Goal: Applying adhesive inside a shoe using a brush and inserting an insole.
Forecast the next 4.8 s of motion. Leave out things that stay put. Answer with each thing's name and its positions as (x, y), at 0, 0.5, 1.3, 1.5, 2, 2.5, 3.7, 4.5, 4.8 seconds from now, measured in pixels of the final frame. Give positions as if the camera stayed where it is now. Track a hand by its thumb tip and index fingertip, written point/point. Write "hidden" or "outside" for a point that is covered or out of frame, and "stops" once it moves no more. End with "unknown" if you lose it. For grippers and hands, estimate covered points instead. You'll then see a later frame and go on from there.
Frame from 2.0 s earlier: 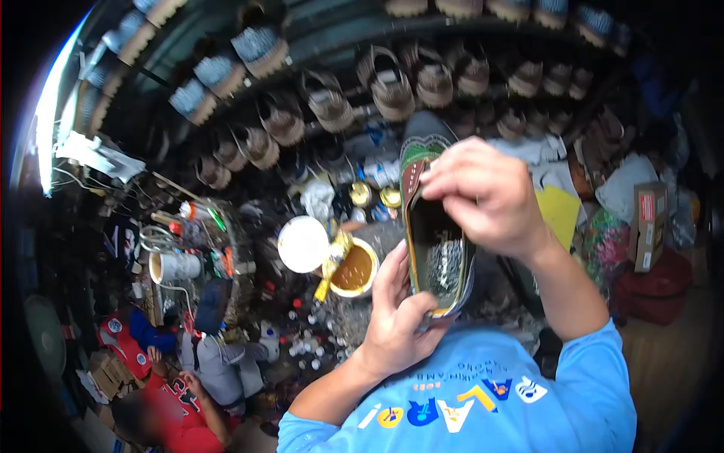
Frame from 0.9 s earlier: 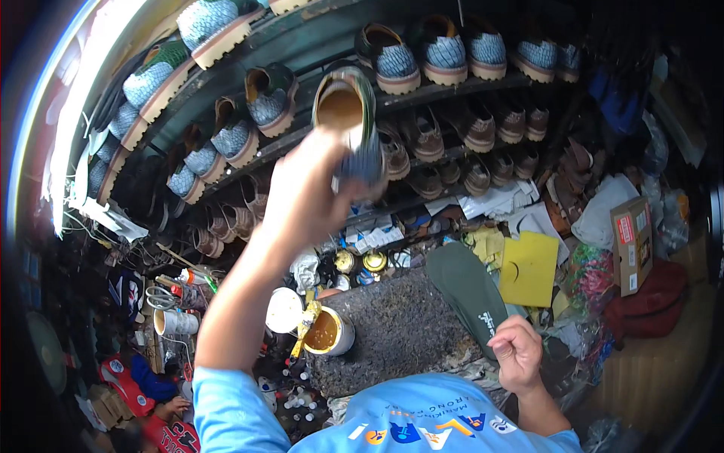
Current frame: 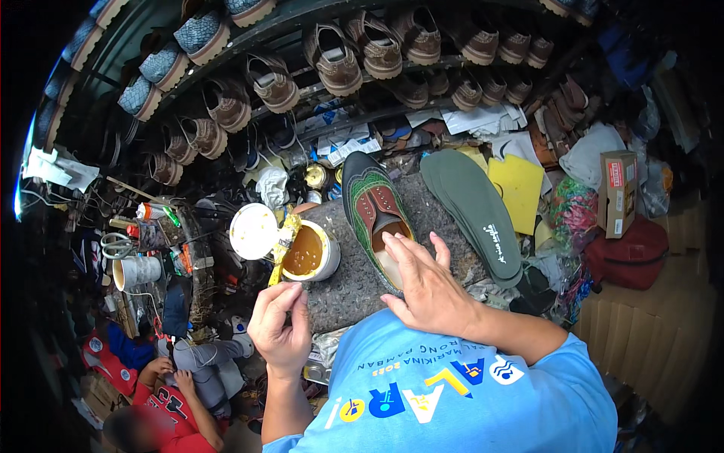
yellow-handled glue brush: (283, 247) (283, 247) (283, 247) (283, 247) (268, 251) (236, 251) (271, 260) (235, 299) (90, 264)
left hand: (301, 295)/(297, 287) (329, 295)/(326, 283) (277, 284)/(259, 264) (291, 293)/(262, 261) (252, 274)/(241, 263) (222, 295)/(205, 282) (267, 260)/(264, 267) (179, 278)/(188, 281) (65, 293)/(78, 290)
right hand: (386, 297)/(389, 235) (392, 294)/(380, 228) (390, 310)/(371, 259) (392, 322)/(381, 250) (385, 301)/(358, 264) (392, 230)/(382, 218) (398, 232)/(383, 224) (395, 219)/(380, 220) (404, 224)/(388, 225)

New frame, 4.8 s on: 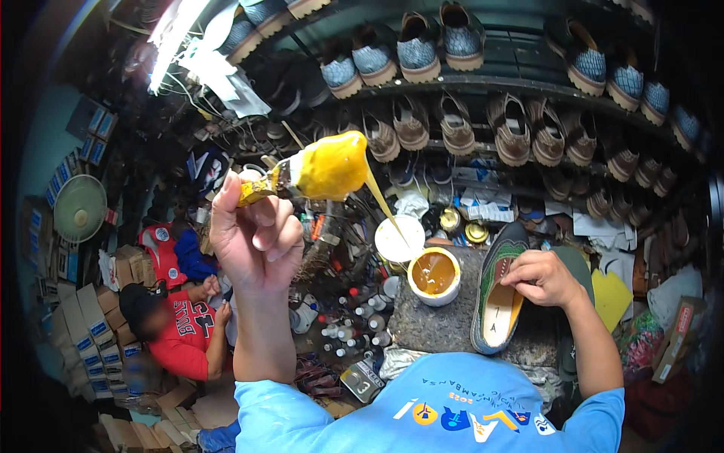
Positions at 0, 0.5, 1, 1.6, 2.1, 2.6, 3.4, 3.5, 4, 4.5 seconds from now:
yellow-handled glue brush: (296, 174) (360, 252) (407, 271) (371, 264) (303, 198) (344, 239) (494, 306) (495, 308) (496, 313) (497, 319)
left hand: (223, 176)/(247, 183) (324, 275)/(320, 258) (394, 273)/(393, 271) (354, 241)/(357, 254) (232, 199)/(264, 200) (268, 280)/(275, 253) (495, 321)/(497, 317) (500, 300)/(503, 293) (495, 297)/(499, 292) (487, 331)/(488, 331)

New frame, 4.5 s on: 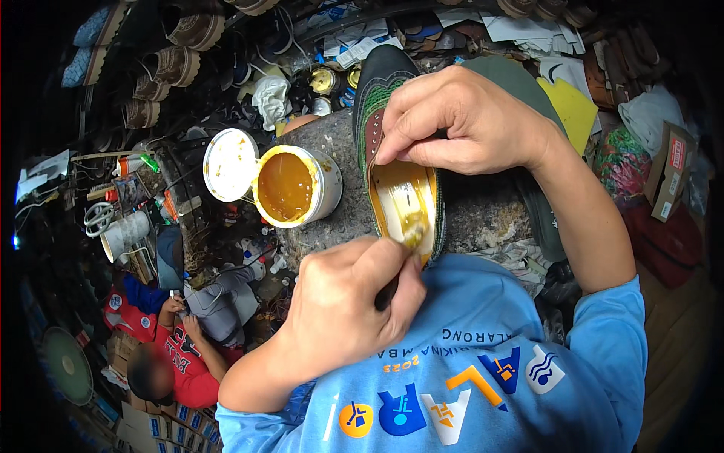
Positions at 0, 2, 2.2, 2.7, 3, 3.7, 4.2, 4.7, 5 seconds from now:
green and brown brogue shoe with blue heel: (396, 159) (386, 151) (398, 135) (418, 180) (408, 168) (405, 149) (421, 159) (415, 152) (407, 152)
yellow-handled glue brush: (412, 236) hidden hidden (394, 200) (401, 195) hidden hidden hidden hidden
left hand: (402, 261)/(404, 260) (380, 253)/(407, 245) (381, 260)/(410, 256) (372, 262)/(390, 235) (384, 254)/(414, 211) (389, 209)/(374, 213) (396, 166)/(394, 159) (396, 185)/(396, 175) (385, 167)/(380, 165)
right hand: (410, 159)/(387, 159) (420, 154)/(399, 157) (414, 155)/(394, 156) (407, 152)/(379, 158) (405, 155)/(383, 157) (415, 115)/(396, 117) (420, 119)/(399, 118) (401, 131)/(381, 133) (395, 130)/(368, 128)

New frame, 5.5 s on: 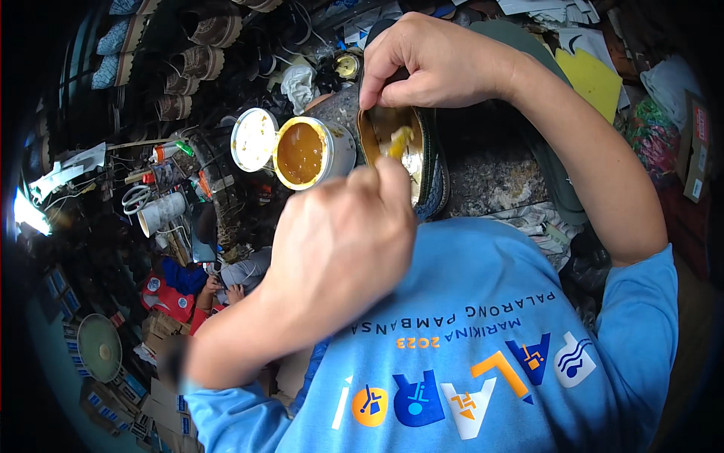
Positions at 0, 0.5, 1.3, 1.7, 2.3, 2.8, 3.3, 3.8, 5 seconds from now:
green and brown brogue shoe with blue heel: (398, 122) (400, 114) (419, 126) (404, 116) (399, 121) (398, 125) (393, 118) (406, 109) (439, 160)
yellow-handled glue brush: (397, 147) hidden hidden hidden (387, 137) (395, 184) (209, 229) (285, 164) (270, 154)
dark green insole with white logo: (526, 57) (526, 57) (526, 57) (526, 57) (526, 57) (526, 57) (526, 57) (526, 57) (396, 103)
left hand: (386, 203)/(374, 180) (382, 155)/(374, 128) (394, 141)/(389, 135) (385, 154)/(379, 148) (388, 181)/(378, 177) (382, 243)/(381, 216) (159, 293)/(169, 257) (268, 200)/(277, 189) (306, 156)/(324, 107)
right hand: (388, 98)/(371, 100) (381, 95)/(365, 99) (386, 98)/(368, 101) (386, 95)/(371, 99) (396, 105)/(378, 110) (394, 107)/(374, 113) (410, 121)/(402, 120) (467, 107)/(450, 94) (466, 233)/(495, 146)

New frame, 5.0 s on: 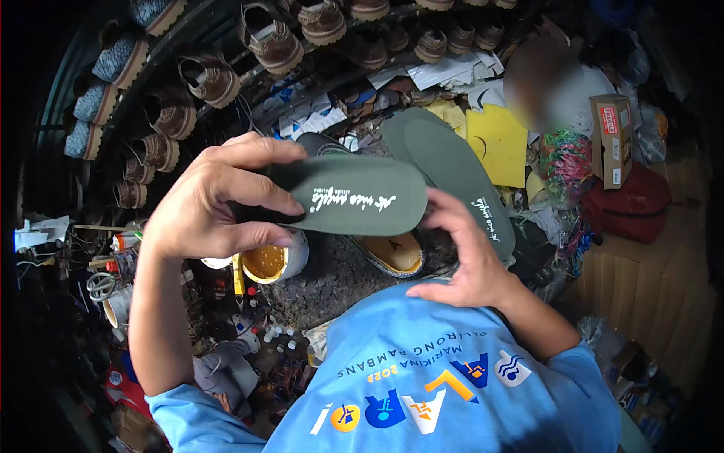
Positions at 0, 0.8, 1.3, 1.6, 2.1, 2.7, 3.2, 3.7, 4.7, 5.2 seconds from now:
green and brown brogue shoe with blue heel: (379, 240) (429, 257) (307, 141) (326, 158) (358, 186) (344, 181) (342, 179) (335, 177) (334, 164) (330, 168)
dark green insole with white logo: (334, 195) (314, 180) (350, 195) (344, 173) (313, 184) (343, 196) (338, 219) hidden hidden hidden
left hand: (280, 253)/(292, 212) (360, 263)/(345, 252) (392, 264)/(381, 267) (388, 253)/(373, 253) (325, 225)/(319, 210) (329, 213)/(348, 164) (331, 235)/(327, 201) (413, 180)/(366, 230) (352, 205)/(347, 204) (339, 212)/(340, 197)
right hand: (412, 292)/(421, 220) (414, 294)/(427, 251) (418, 278)/(429, 257) (410, 279)/(407, 271) (366, 279)/(369, 278) (365, 274)/(366, 271) (361, 275)/(361, 269) (347, 270)/(340, 261) (356, 260)/(350, 249) (356, 264)/(355, 260)

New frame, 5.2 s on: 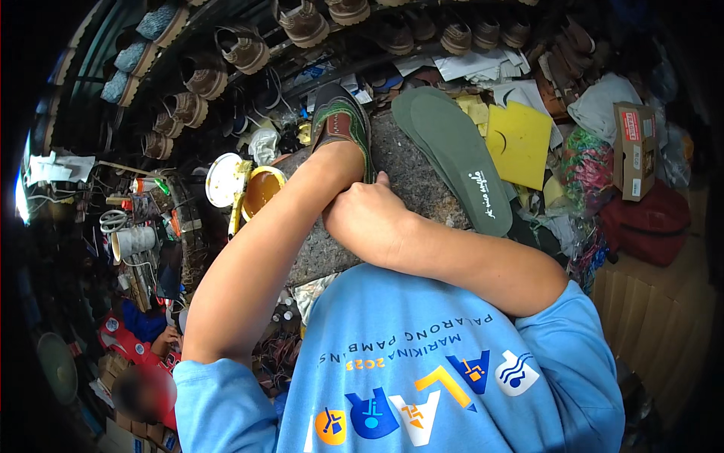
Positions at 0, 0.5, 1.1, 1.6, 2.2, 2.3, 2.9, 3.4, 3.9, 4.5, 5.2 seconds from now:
green and brown brogue shoe with blue heel: (342, 134) (342, 134) (340, 139) (339, 139) (337, 139) (339, 137) (341, 152) (340, 150) (340, 144) (346, 138) (344, 135)
left hand: (348, 179)/(351, 166) (344, 179)/(347, 155) (333, 159)/(335, 127) (325, 156)/(326, 117) (330, 182)/(319, 183) (338, 187)/(336, 186) (357, 247)/(351, 234) (330, 225)/(330, 208) (307, 225)/(321, 218) (336, 187)/(335, 186) (326, 194)/(328, 190)
right hand: (350, 224)/(350, 221) (350, 221)/(350, 216) (343, 220)/(343, 212) (342, 220)/(343, 218) (348, 227)/(338, 211) (350, 226)/(343, 209) (376, 199)/(383, 200) (374, 204)/(374, 204) (357, 225)/(363, 226) (351, 226)/(351, 223) (351, 228)/(354, 228)

